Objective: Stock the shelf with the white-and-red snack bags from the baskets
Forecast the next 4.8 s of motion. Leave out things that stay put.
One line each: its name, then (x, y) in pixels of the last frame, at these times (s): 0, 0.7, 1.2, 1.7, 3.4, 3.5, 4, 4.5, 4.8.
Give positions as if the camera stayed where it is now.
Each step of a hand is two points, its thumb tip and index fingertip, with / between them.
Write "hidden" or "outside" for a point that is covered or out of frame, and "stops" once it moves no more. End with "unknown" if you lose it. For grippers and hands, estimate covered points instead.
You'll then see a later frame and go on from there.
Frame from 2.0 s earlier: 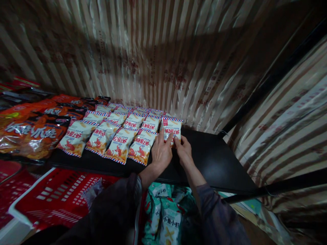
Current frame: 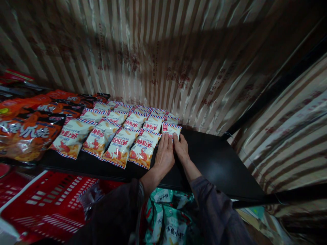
white-and-red snack bag: (92, 196) (92, 196) (92, 196) (92, 196) (111, 215) (114, 218) (154, 181) (172, 184) (174, 173)
left hand: (169, 149)/(171, 136) (168, 149)/(172, 136) (170, 153)/(174, 141) (166, 212)/(174, 207) (99, 228)/(113, 205) (101, 227)/(117, 204) (157, 172)/(156, 169) (175, 157)/(169, 167) (171, 147)/(165, 160)
right hand: (174, 133)/(174, 133) (174, 134)/(176, 132) (178, 136)/(181, 134) (179, 199)/(174, 189) (120, 201)/(111, 205) (124, 199)/(118, 201) (172, 167)/(167, 162) (185, 160)/(186, 160) (196, 160)/(183, 155)

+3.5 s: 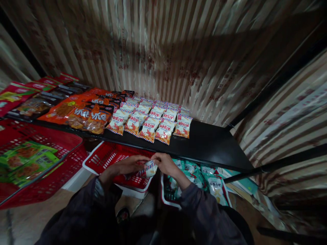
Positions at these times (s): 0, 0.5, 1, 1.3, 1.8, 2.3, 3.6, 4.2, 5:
white-and-red snack bag: (150, 169) (176, 145) (186, 149) (188, 144) (182, 137) (179, 137) (182, 135) (187, 135) (185, 134)
left hand: (147, 167)/(150, 162) (181, 137)/(177, 140) (190, 131)/(185, 140) (187, 125)/(182, 135) (177, 119)/(175, 127) (175, 117)/(172, 126) (178, 120)/(174, 122) (179, 123)/(175, 124) (179, 122)/(174, 122)
right hand: (154, 160)/(150, 161) (188, 136)/(184, 136) (196, 135)/(196, 137) (203, 135)/(194, 134) (187, 145)/(187, 138) (182, 147)/(184, 142) (191, 143)/(193, 140) (198, 140)/(197, 138) (195, 140)/(195, 139)

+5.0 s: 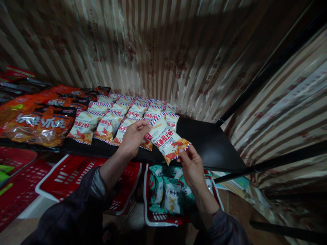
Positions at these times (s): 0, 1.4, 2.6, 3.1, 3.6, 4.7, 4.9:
white-and-red snack bag: (167, 139) (158, 142) (163, 143) (183, 172) (172, 190) (168, 160) (171, 163)
left hand: (156, 126)/(151, 126) (150, 120)/(148, 127) (162, 135)/(161, 136) (187, 170)/(184, 156) (179, 215)/(171, 177) (165, 150)/(156, 143) (162, 143)/(157, 142)
right hand: (179, 148)/(179, 144) (161, 167)/(154, 162) (165, 162)/(162, 166) (185, 146)/(178, 148) (190, 164)/(187, 160) (177, 173)/(179, 167) (182, 176)/(183, 169)

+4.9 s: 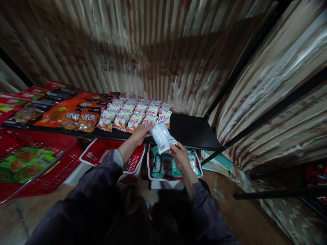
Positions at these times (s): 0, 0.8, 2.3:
white-and-red snack bag: (162, 137) (165, 139) (166, 146)
left hand: (156, 124)/(154, 126) (157, 129)/(155, 130) (163, 125)/(163, 133)
right hand: (169, 144)/(171, 142) (168, 152)/(170, 152) (164, 155)/(169, 141)

